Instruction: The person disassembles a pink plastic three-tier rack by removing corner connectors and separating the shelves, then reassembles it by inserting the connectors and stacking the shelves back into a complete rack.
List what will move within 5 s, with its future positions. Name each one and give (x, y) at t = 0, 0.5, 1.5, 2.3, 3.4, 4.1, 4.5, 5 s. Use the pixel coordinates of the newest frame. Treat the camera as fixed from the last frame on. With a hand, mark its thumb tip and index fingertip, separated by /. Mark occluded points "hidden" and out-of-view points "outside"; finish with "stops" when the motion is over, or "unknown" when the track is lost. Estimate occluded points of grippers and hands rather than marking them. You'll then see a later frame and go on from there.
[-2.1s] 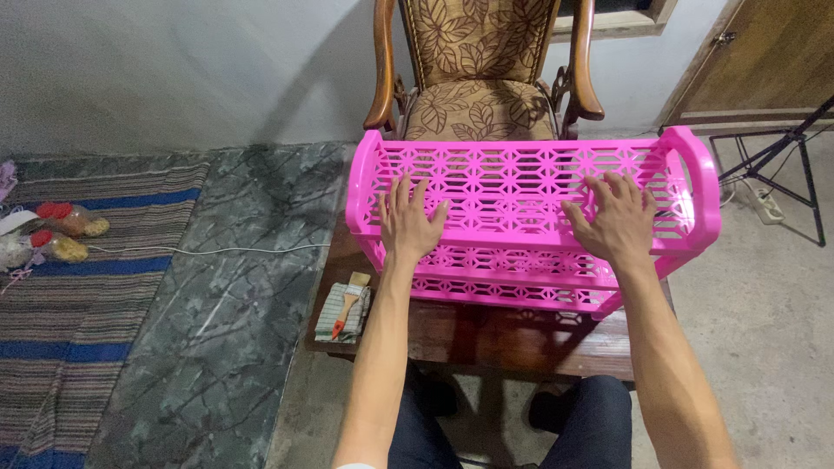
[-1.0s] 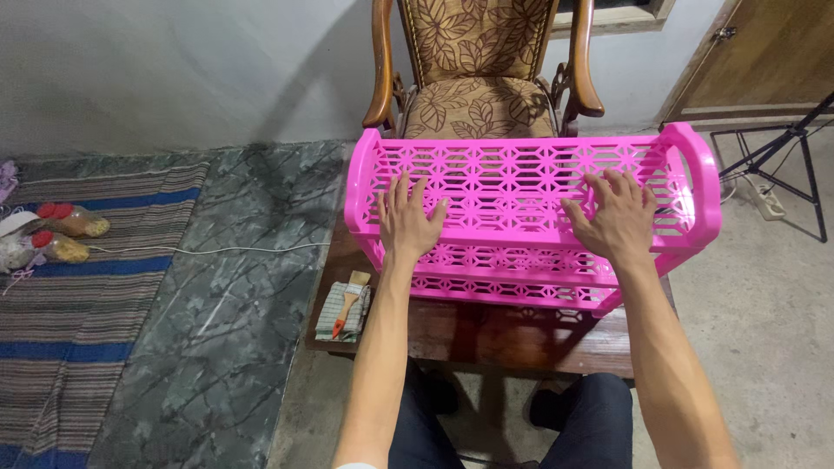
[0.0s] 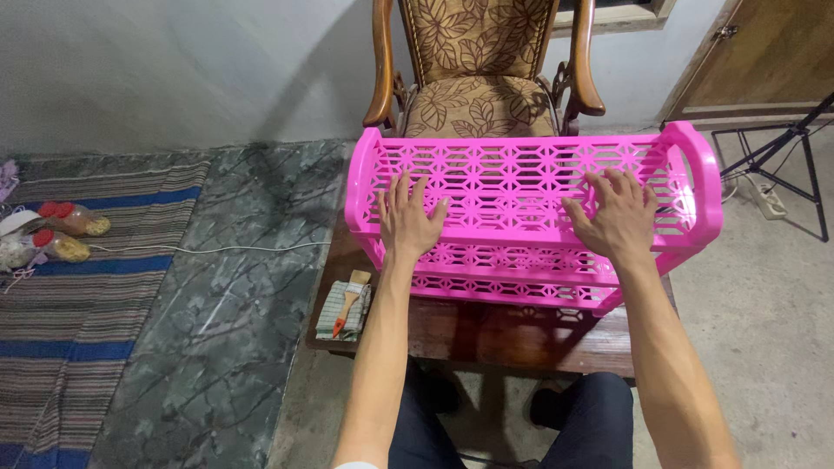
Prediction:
pink three-tier plastic rack: (528, 211) (528, 211) (523, 209) (506, 209) (475, 181) stops
left hand: (445, 200)/(421, 175) (446, 204)/(422, 177) (371, 179)/(353, 165) (383, 211)/(375, 208) (388, 213)/(390, 224) (391, 218)/(384, 234) (390, 219)/(382, 232) (391, 217)/(383, 226)
right hand: (564, 202)/(588, 174) (566, 202)/(589, 172) (390, 204)/(395, 164) (346, 206)/(351, 185) (350, 222)/(366, 194) (357, 216)/(371, 193) stops

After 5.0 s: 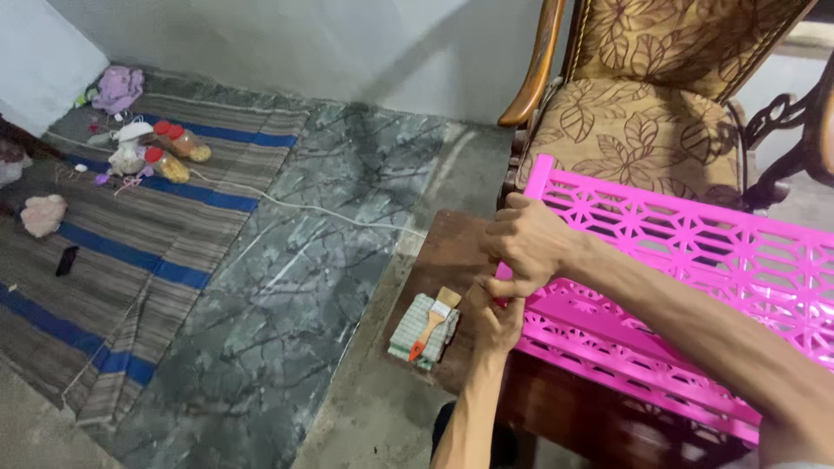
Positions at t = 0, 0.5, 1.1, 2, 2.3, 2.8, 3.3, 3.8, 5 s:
pink three-tier plastic rack: (667, 293) (683, 293) (717, 321) (695, 307) (694, 301) (699, 307) (700, 314) (728, 324) (677, 359)
left hand: (521, 284)/(506, 291) (511, 283)/(510, 291) (504, 333)/(471, 306) (481, 294)/(485, 283) (484, 290)/(488, 289) (482, 291)/(487, 282) (472, 293)/(492, 284) (502, 337)/(481, 314) (491, 273)/(469, 274)
right hand: (491, 282)/(511, 257) (486, 288)/(489, 251) (591, 363)/(597, 323) (461, 286)/(467, 300) (467, 282)/(475, 300) (474, 279)/(478, 293) (462, 299)/(471, 311) (736, 460)/(739, 457) outside

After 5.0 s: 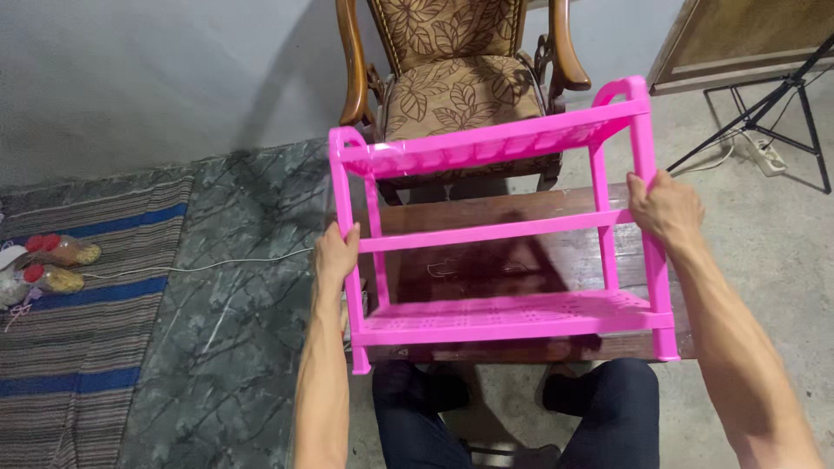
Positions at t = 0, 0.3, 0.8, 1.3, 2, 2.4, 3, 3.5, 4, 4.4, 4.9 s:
pink three-tier plastic rack: (498, 229) (494, 237) (492, 238) (490, 241) (486, 239) (479, 234) (479, 242) (480, 237) (484, 232) (489, 227) (493, 226)
pink plastic corner connector: (666, 344) (654, 335) (642, 334) (637, 338) (628, 326) (616, 319) (609, 313) (628, 329) (639, 249) (623, 252) (614, 261)
pink plastic corner connector: hidden (610, 326) (604, 331) (600, 337) (598, 332) (592, 327) (594, 331) (595, 323) (598, 322) (604, 317) (607, 314)
pink plastic corner connector: (360, 361) (361, 350) hidden hidden (366, 318) (351, 314) (355, 323) (358, 323) (361, 318) (365, 317) (366, 314)
pink plastic corner connector: hidden (387, 339) (388, 329) (386, 327) (384, 328) (384, 320) (390, 331) (392, 332) (397, 327) (404, 320) (406, 317)
left hand: (356, 225)/(344, 234) (362, 230)/(350, 237) (373, 225)/(362, 232) (375, 221)/(364, 229) (374, 218)/(356, 219) (510, 239)/(501, 233) (601, 304)/(575, 296) (597, 294)/(571, 286) (600, 294)/(577, 282) (604, 298)/(574, 293) (603, 298)/(574, 291)
right hand: (633, 178)/(647, 190) (603, 183)/(623, 189) (593, 190)/(611, 201) (588, 196)/(606, 207) (613, 205)/(621, 217) (622, 286)/(628, 303) (589, 307)/(596, 326) (606, 329)/(610, 343) (625, 252)/(636, 243) (614, 254)/(621, 250) (607, 270)/(623, 260)

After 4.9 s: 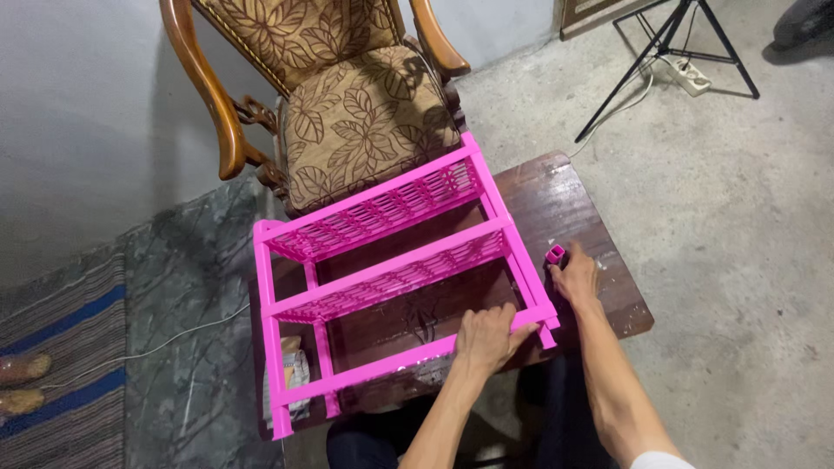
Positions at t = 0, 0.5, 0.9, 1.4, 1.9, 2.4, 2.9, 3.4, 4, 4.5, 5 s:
pink three-tier plastic rack: (397, 279) (400, 278) (409, 286) (411, 284) (402, 292) (404, 281) (405, 280) (390, 286) (383, 307) (376, 298) (402, 283)
pink plastic corner connector: (547, 337) (547, 328) (552, 328) (551, 329) (565, 360) (586, 280) (585, 270) (565, 290) stops
pink plastic corner connector: (281, 422) (283, 422) (279, 427) (277, 427) (277, 442) (288, 427) (292, 422) (278, 434) (271, 418) (267, 408) (281, 382)
pink plastic corner connector: (332, 405) (335, 410) (336, 421) (336, 421) (334, 433) (341, 410) (344, 406) (328, 419) hidden hidden hidden
left hand: (536, 326)/(507, 320) (538, 318)/(509, 311) (539, 317)/(511, 308) (517, 322)/(509, 305) (508, 317)/(504, 301) (514, 326)/(506, 313) (516, 326)/(508, 314) (520, 329)/(505, 310) (295, 394)/(281, 388) (279, 404)/(262, 399) (298, 390)/(292, 389)
right hand: (553, 262)/(567, 246) (535, 331)/(552, 325) (534, 328)/(542, 333) (540, 329)/(544, 329) (548, 348)/(552, 346) (575, 279)/(586, 275) (575, 270)/(583, 263) (597, 304)/(616, 288) (372, 392)/(372, 383) (260, 374)/(275, 352) (265, 368)/(300, 353)

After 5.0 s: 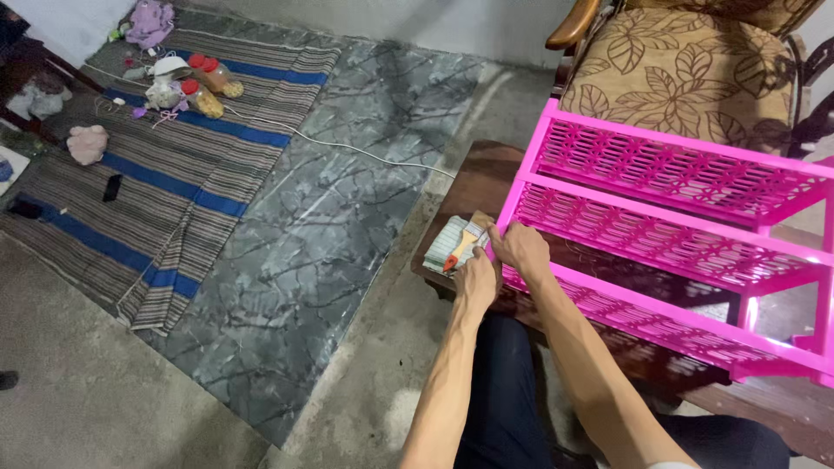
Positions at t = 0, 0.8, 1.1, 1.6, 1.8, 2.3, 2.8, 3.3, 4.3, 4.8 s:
pink three-tier plastic rack: (667, 245) (669, 241) (670, 238) (670, 238) (670, 238) (670, 238) (670, 238) (670, 238) (653, 227) (652, 222)
pink plastic corner connector: (481, 245) (486, 248) (540, 231) outside outside (785, 378) stops
pink plastic corner connector: hidden hidden hidden (491, 292) (491, 292) (491, 292) (491, 292) (487, 288) (479, 281) (480, 279)
left hand: (486, 261)/(477, 257) (497, 247)/(483, 240) (545, 245)/(540, 212) (790, 346)/(785, 306) (803, 359)/(799, 324) (729, 334)/(723, 304) (657, 294)/(649, 269) (497, 256)/(483, 243) (490, 279)/(472, 272) (487, 273)/(472, 275)
right hand: (489, 223)/(512, 234) (498, 216)/(518, 227) (547, 235)/(552, 226) outside outside (777, 379)/(804, 384) outside (530, 247)/(542, 239) (506, 250)/(512, 248) (497, 248)/(508, 241)

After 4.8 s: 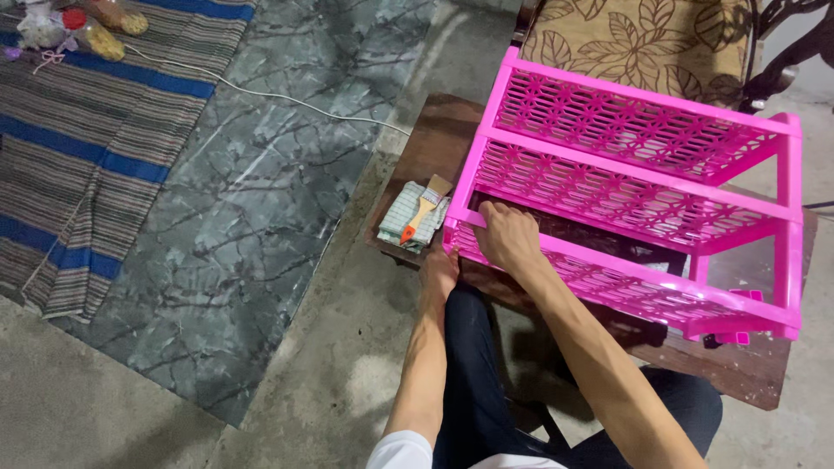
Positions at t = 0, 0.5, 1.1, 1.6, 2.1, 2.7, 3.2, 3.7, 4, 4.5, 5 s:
pink three-tier plastic rack: (628, 198) (638, 206) (629, 203) (629, 205) (630, 216) (632, 216) (632, 216) (632, 216) (632, 216) (632, 216) (620, 214)
pink plastic corner connector: (450, 254) hidden hidden (435, 266) (407, 257) (696, 248) outside (770, 350) (760, 351) (778, 357) (802, 363)
left hand: (457, 247)/(440, 249) (454, 251)/(451, 236) (447, 245)/(442, 230) (446, 253)/(439, 258) (416, 247)/(417, 247) (717, 248)/(713, 233) outside (768, 332)/(745, 316) (764, 325)/(739, 317) (724, 291)/(718, 279) (775, 288)/(730, 294)
right hand: (474, 226)/(486, 219) (464, 229)/(479, 209) (467, 229)/(476, 215) (466, 234)/(475, 217) (460, 245)/(473, 228) (658, 279)/(679, 250) outside (763, 351)/(771, 346) (756, 358)/(763, 349) (802, 332)/(782, 332) (732, 319)/(717, 315)

